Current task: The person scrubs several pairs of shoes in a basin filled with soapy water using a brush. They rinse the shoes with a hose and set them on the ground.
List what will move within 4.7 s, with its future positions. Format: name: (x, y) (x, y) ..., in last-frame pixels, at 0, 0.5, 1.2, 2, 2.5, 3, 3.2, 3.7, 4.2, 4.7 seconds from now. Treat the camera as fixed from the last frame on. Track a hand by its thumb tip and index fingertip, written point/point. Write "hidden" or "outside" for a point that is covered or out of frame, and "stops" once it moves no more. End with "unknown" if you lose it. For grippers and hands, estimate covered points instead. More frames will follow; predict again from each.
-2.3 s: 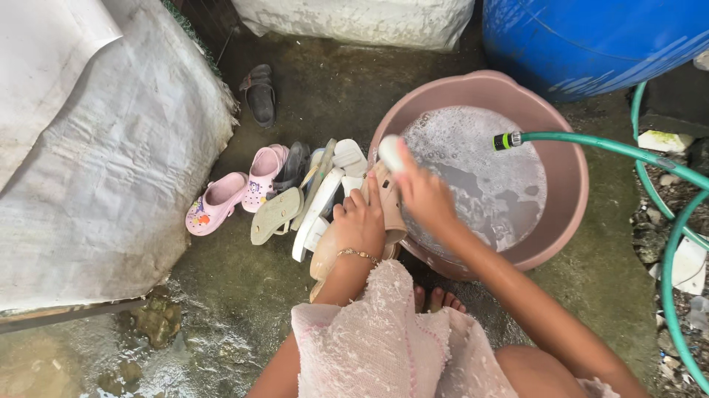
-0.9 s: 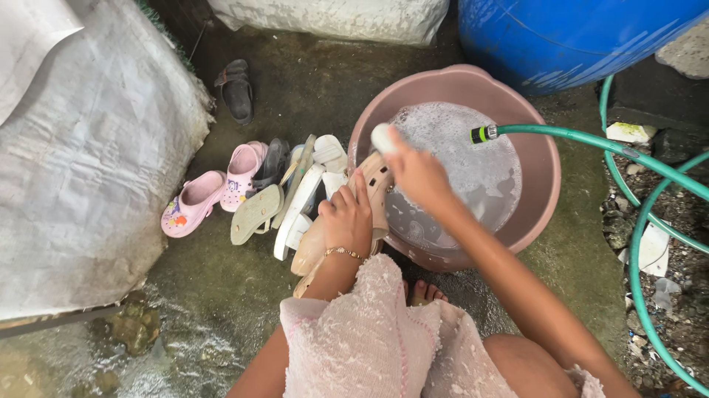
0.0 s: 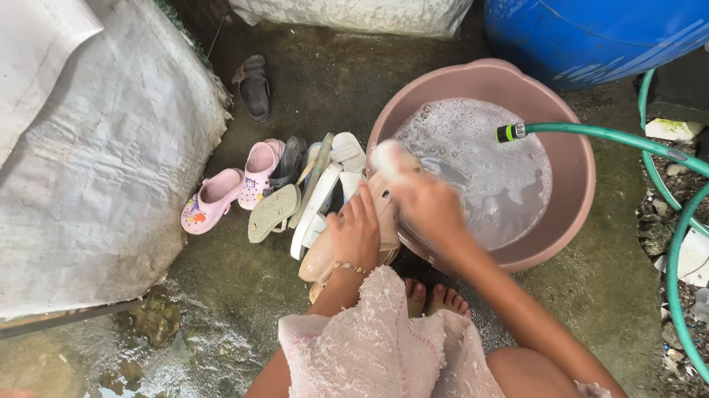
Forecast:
beige clog: (366, 221) (362, 220) (364, 221) (369, 213) (366, 213) (367, 224) (363, 224) (358, 234) (379, 224) (389, 215)
white scrub brush: (397, 171) (376, 181) (414, 165) (434, 174) (464, 203) (441, 196) (415, 172) (405, 209) (409, 187) (417, 178)
left hand: (365, 218)/(358, 183) (372, 219)/(365, 194) (371, 214)/(366, 182) (369, 227)/(361, 190) (379, 188)/(358, 161) (369, 215)/(357, 160) (370, 207)/(357, 167) (379, 227)/(347, 198) (393, 227)/(372, 190) (400, 226)/(385, 191)
right hand: (388, 191)/(390, 162) (375, 192)/(376, 158) (410, 173)/(414, 144) (424, 173)/(418, 165) (450, 187)/(450, 193) (437, 180)/(428, 188) (419, 162)/(407, 140) (397, 197)/(397, 177) (403, 197)/(407, 185) (410, 181)/(412, 150)

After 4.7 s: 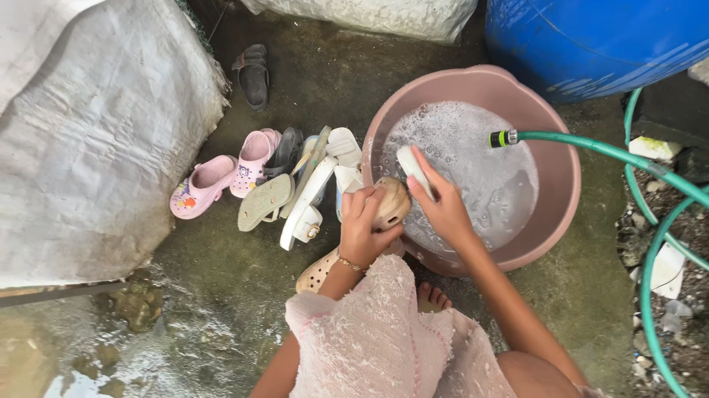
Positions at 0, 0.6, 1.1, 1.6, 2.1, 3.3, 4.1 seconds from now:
beige clog: (388, 213) (384, 214) (367, 211) (365, 211) (359, 213) (394, 212) (389, 207)
white scrub brush: (418, 177) (409, 190) (416, 194) (419, 191) (416, 208) stops
left hand: (398, 225)/(385, 188) (394, 223)/(380, 186) (393, 221)/(386, 189) (400, 204)/(394, 171) (400, 201)/(403, 171) (404, 212)/(393, 174) (401, 216)/(393, 176)
right hand: (411, 180)/(414, 148) (408, 194)/(410, 162) (412, 176)/(402, 171) (419, 182)/(417, 160) (420, 216)/(424, 185) (415, 218)/(428, 179) (421, 218)/(423, 184)

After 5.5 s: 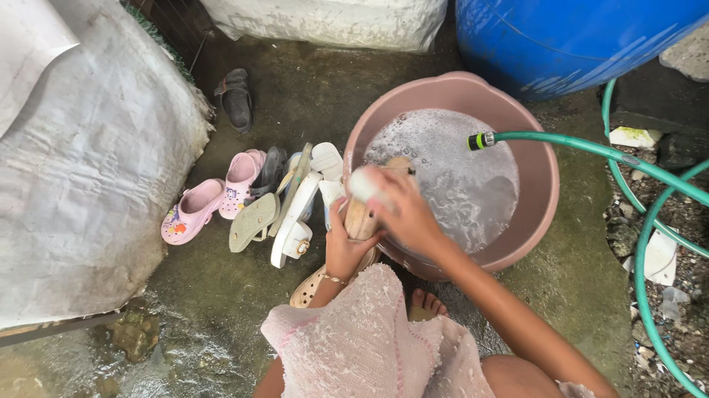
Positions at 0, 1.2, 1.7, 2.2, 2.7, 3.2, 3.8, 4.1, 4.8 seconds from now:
beige clog: (374, 201) (383, 203) (383, 204) (385, 209) (391, 214) (381, 216) (393, 202) (400, 210) (375, 233)
white scrub brush: (373, 192) (379, 232) (392, 222) (393, 228) (415, 200) (399, 203) (390, 227) (429, 180) (402, 191)
left hand: (380, 235)/(344, 204) (378, 232)/(366, 200) (380, 240)/(374, 213) (389, 235)/(366, 210) (395, 232)/(372, 209) (394, 231)/(357, 207) (394, 227)/(363, 203) (406, 234)/(376, 213) (357, 264)/(331, 230)
right hand: (364, 204)/(362, 169) (377, 243)/(376, 210) (391, 234)/(389, 205) (391, 242)/(396, 213) (408, 211)/(413, 190) (396, 213)/(399, 183) (381, 239)/(380, 205) (418, 193)/(424, 172) (398, 193)/(398, 170)

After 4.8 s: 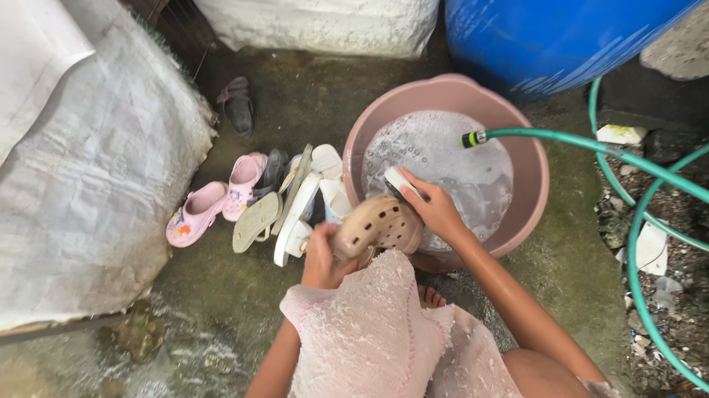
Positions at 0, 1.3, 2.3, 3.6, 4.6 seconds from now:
beige clog: (379, 229) (399, 201) (311, 146) (254, 172) (271, 180)
white scrub brush: (404, 188) (390, 197) (478, 174) stops
small white soap bar: (326, 159) hidden hidden (332, 154) (384, 160)
left hand: (362, 259)/(336, 226) (386, 229)/(374, 208) (308, 178)/(277, 168) (255, 195)/(228, 195) (269, 208)/(238, 206)
right hand: (401, 189)/(400, 167) (391, 202)/(390, 183) (446, 193)/(453, 187) (337, 160)/(330, 152) (386, 131)/(367, 152)

